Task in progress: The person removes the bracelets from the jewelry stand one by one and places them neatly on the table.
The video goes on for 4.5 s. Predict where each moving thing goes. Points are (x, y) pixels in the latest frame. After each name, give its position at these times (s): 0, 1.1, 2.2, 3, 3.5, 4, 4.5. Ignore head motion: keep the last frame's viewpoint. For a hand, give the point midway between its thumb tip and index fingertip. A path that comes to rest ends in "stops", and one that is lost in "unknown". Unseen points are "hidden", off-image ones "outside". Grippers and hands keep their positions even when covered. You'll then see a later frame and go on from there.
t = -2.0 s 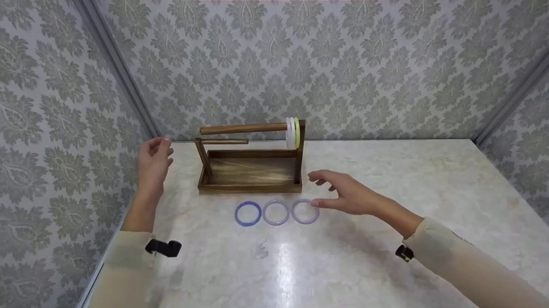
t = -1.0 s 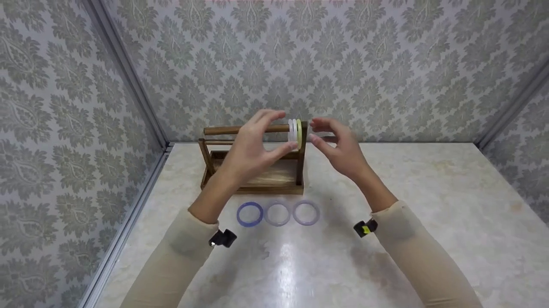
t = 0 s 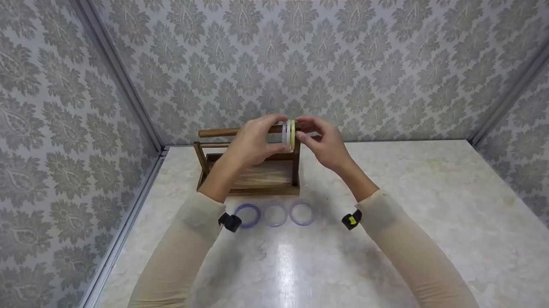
pale pink translucent bracelet: (285, 134) (286, 133) (241, 132) (207, 133) (195, 139) (207, 174) (243, 220)
left hand: (285, 132) (286, 133) (242, 130) (209, 128) (193, 134) (204, 169) (236, 214)

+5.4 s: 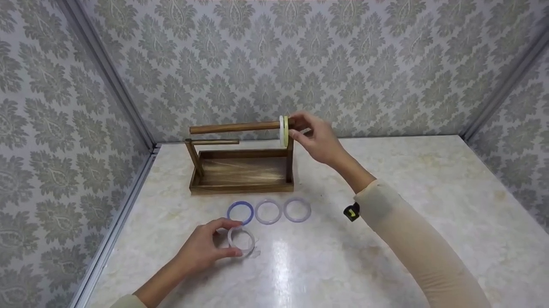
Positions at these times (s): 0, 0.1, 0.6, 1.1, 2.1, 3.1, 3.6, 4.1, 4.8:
left hand: (239, 236) (238, 238) (238, 241) (236, 239) (236, 234) (275, 141) (283, 128) stops

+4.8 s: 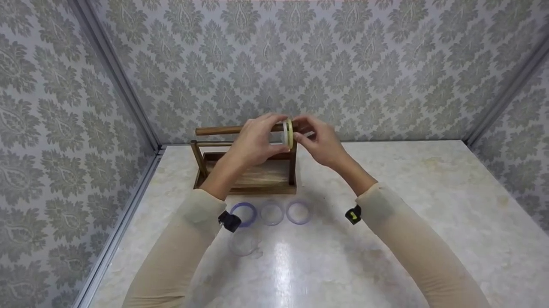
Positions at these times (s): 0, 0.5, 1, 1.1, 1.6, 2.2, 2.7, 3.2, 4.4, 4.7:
white bracelet: (285, 133) (281, 132) (258, 131) (250, 130) (222, 130) (199, 134) (192, 142) (214, 167) (277, 239) (277, 239)
left hand: (286, 131) (281, 129) (257, 127) (250, 127) (221, 127) (197, 131) (189, 138) (211, 164) (275, 232) (275, 233)

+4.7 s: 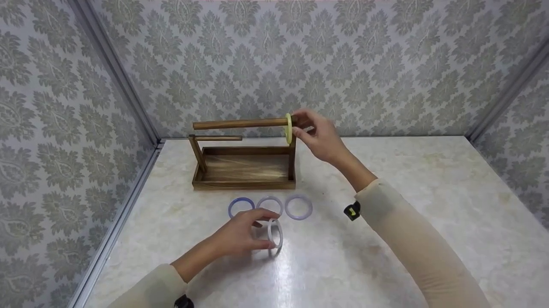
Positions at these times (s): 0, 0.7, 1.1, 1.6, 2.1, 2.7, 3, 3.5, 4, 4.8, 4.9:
left hand: (273, 229) (265, 235) (266, 236) (265, 234) (268, 217) (286, 159) (294, 132) (289, 121) (289, 123) (286, 125) (283, 123)

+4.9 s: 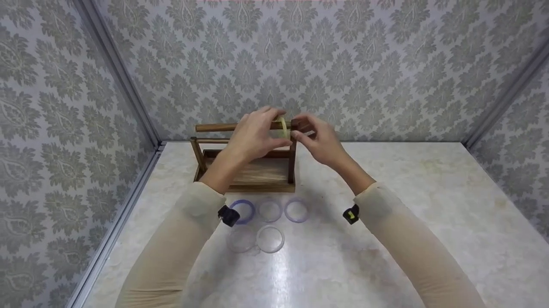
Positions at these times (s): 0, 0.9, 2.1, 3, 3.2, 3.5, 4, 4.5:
yellow bracelet: (284, 128) (238, 131) (191, 130) (199, 158) (208, 164) (231, 176) (271, 198) (299, 231)
left hand: (284, 127) (238, 129) (190, 128) (197, 156) (206, 162) (228, 174) (269, 195) (297, 227)

